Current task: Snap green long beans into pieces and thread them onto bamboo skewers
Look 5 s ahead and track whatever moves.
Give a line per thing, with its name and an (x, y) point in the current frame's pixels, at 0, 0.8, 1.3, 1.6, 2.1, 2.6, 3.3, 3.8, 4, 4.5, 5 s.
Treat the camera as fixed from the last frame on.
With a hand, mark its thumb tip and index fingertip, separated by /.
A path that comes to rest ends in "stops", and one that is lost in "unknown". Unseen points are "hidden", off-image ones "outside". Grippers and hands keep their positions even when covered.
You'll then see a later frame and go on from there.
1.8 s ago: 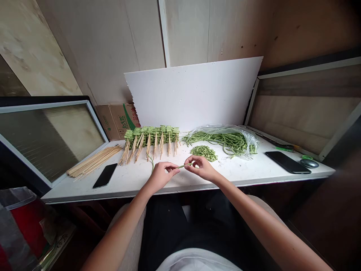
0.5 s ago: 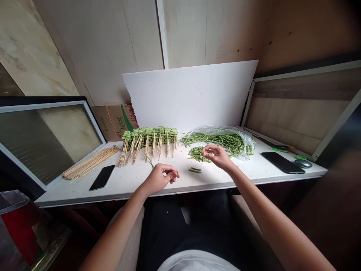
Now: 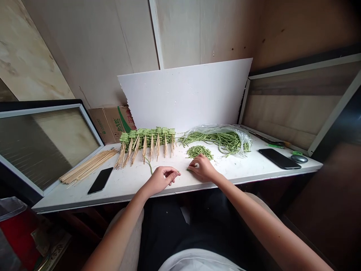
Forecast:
long green bean: (152, 172) (153, 174) (151, 172) (152, 172) (149, 171) (149, 174) (152, 175) (150, 175) (150, 175) (149, 178) (151, 179)
left hand: (181, 172)/(181, 177) (179, 173)/(177, 160) (178, 173)/(180, 174) (180, 175)/(181, 177) (176, 173)/(178, 175) (174, 168)/(178, 165) (178, 174)/(179, 168) (176, 171)/(178, 170) (178, 171)/(179, 170) (176, 170)/(179, 174) (179, 173)/(181, 179)
right hand: (187, 167)/(190, 168) (179, 169)/(180, 168) (179, 173)/(180, 170) (179, 172)/(180, 172) (180, 173)/(181, 174) (190, 167)/(192, 168) (180, 169)/(180, 169) (178, 173)/(179, 171) (177, 172)/(179, 170) (178, 172)/(180, 170) (178, 174)/(182, 175)

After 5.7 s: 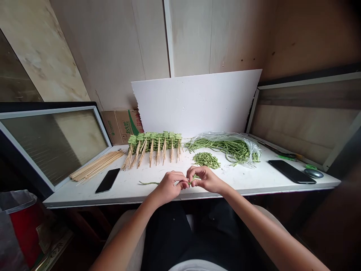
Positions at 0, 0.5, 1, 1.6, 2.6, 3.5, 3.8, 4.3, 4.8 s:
long green bean: (159, 183) (156, 173) (157, 177) (153, 183) (154, 183) (156, 179) (166, 191) (167, 198) (148, 180)
left hand: (186, 182)/(190, 189) (183, 172)/(185, 172) (181, 178)/(187, 181) (183, 170)/(183, 174) (180, 172)/(185, 172) (184, 175)/(184, 174) (186, 176)/(188, 179) (187, 179)/(189, 185) (166, 160)/(167, 164)
right hand: (190, 185)/(191, 184) (187, 174)/(188, 173) (188, 175)/(187, 179) (191, 169)/(189, 169) (199, 166)/(201, 173) (188, 174)/(187, 171) (187, 174)/(187, 176) (187, 179)/(189, 181) (201, 160)/(199, 161)

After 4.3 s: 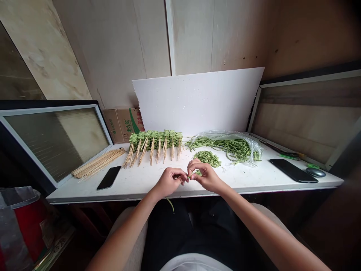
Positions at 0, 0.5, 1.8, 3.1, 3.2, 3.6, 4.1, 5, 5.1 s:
long green bean: (167, 194) (148, 177) (166, 178) (169, 180) (169, 181) (169, 177) (168, 175) stops
left hand: (187, 176)/(189, 182) (166, 158)/(167, 161) (181, 171)/(182, 170) (178, 177)/(184, 186) (180, 180)/(184, 189) (182, 176)/(184, 181) (183, 173)/(185, 175) (181, 169)/(183, 172) (180, 169)/(182, 172)
right hand: (187, 176)/(189, 178) (201, 157)/(200, 159) (190, 166)/(186, 164) (184, 176)/(184, 181) (182, 180)/(185, 185) (184, 178)/(185, 178) (186, 172)/(184, 174) (197, 163)/(196, 165) (199, 165)/(199, 167)

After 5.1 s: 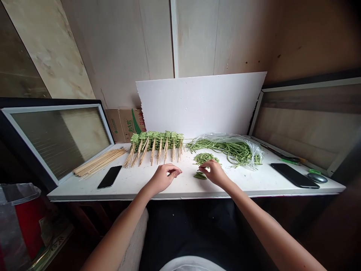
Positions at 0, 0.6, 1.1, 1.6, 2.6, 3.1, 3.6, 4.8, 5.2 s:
left hand: (182, 171)/(183, 174) (179, 172)/(186, 170) (183, 175)/(186, 167) (183, 173)/(183, 172) (186, 176)/(186, 179) (184, 175)/(185, 176) stops
right hand: (200, 167)/(199, 169) (198, 165)/(199, 169) (187, 171)/(186, 171) (188, 173)/(188, 171) (188, 174)/(189, 175) (186, 174)/(185, 174) (186, 174)/(186, 174) (202, 165)/(201, 167) (203, 167)/(205, 173)

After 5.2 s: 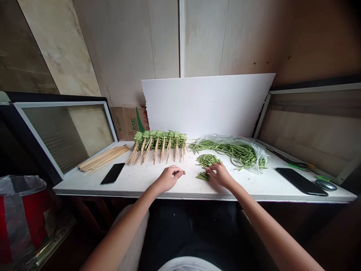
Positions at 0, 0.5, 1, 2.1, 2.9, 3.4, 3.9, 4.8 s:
long green bean: (170, 176) (172, 177) (172, 179) (178, 177) stops
left hand: (184, 172)/(186, 175) (183, 173)/(188, 174) (184, 175)/(188, 173) (190, 175)/(192, 175) (191, 174)/(190, 182) (192, 175)/(192, 178) (191, 178)/(190, 187) (189, 176)/(189, 187)
right hand: (205, 168)/(208, 175) (206, 171)/(208, 173) (203, 170)/(206, 174) (191, 173)/(192, 174) (193, 173)/(191, 176) (199, 172)/(194, 176) (190, 175)/(192, 179) (195, 172)/(192, 179)

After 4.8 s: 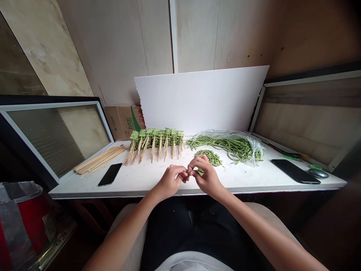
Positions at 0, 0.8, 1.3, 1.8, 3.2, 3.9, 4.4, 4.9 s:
long green bean: (177, 175) (175, 171) (176, 171) (175, 169) (180, 169) (179, 171) (175, 171) (177, 166)
left hand: (186, 173)/(186, 183) (182, 167)/(185, 170) (182, 169)/(187, 172) (181, 174)/(184, 182) (186, 172)/(186, 163) (185, 172)/(187, 174) (178, 168)/(182, 175) (178, 166)/(183, 167)
right hand: (191, 169)/(189, 175) (187, 169)/(186, 169) (189, 169)/(187, 170) (188, 169)/(189, 174) (189, 170)/(188, 167) (187, 171)/(188, 172) (187, 171)/(187, 173) (197, 170)/(200, 171)

